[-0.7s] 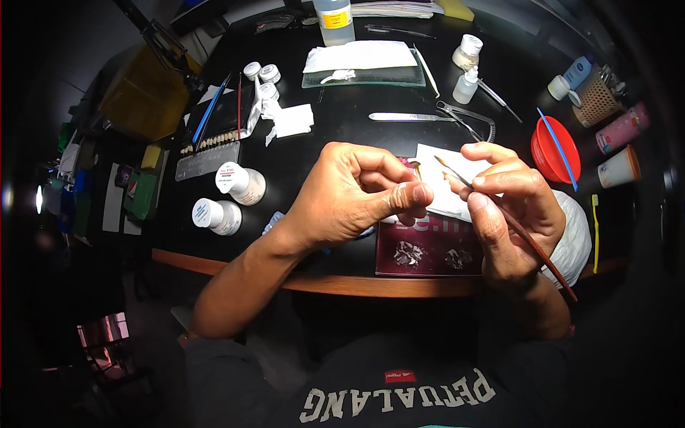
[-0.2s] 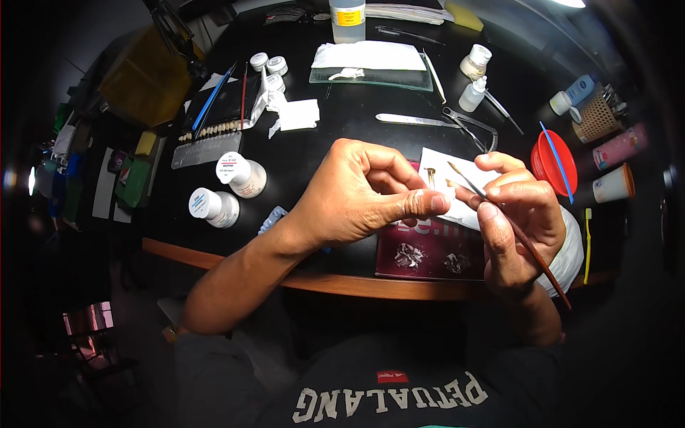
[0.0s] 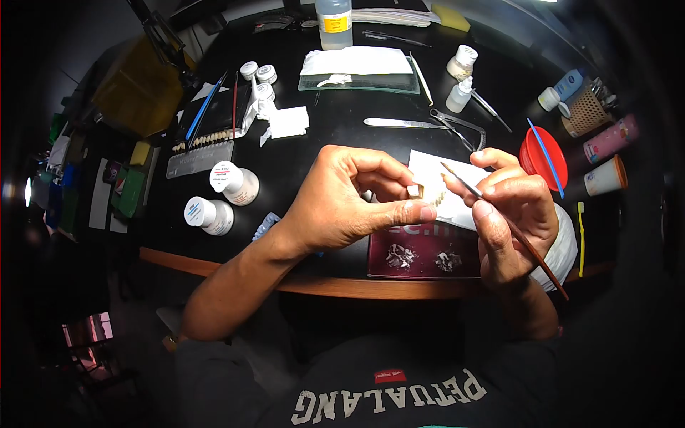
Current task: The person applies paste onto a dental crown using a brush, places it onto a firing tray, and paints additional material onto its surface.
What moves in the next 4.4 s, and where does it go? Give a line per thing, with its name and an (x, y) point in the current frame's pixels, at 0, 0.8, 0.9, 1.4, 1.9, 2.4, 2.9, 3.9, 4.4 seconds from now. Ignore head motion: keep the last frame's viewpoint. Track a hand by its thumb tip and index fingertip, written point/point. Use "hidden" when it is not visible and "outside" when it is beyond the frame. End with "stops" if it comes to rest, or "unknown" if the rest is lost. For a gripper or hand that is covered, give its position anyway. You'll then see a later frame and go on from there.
small dental model with crown: (428, 193) (412, 183) (406, 176) (333, 251) (306, 301) (295, 308) (297, 307) (263, 305) (235, 276)
brown-handled fine brush: (506, 224) (608, 211) (613, 248) (601, 285) (469, 253) (455, 252) (447, 350) (411, 288) (388, 251)
folded white paper towel: (449, 187) (449, 187) (449, 187) (449, 187) (449, 187) (440, 185) (439, 241) (420, 260) (420, 260)
curved blue dental impression: hidden (345, 225) (345, 225) (345, 225) (345, 225) (345, 225) (345, 225) (342, 220) outside
left hand: (423, 218)/(417, 191) (412, 202)/(403, 179) (404, 199)/(399, 173) (344, 274)/(329, 243) (316, 319)/(296, 292) (307, 325)/(286, 299) (309, 324)/(288, 298) (275, 318)/(253, 297) (247, 294)/(223, 271)
right hand: (484, 206)/(495, 190) (581, 187)/(582, 187) (592, 222)/(594, 219) (580, 235)/(583, 231) (446, 227)/(447, 210) (439, 216)/(439, 203) (437, 272)/(433, 268) (359, 246)/(348, 233) outside

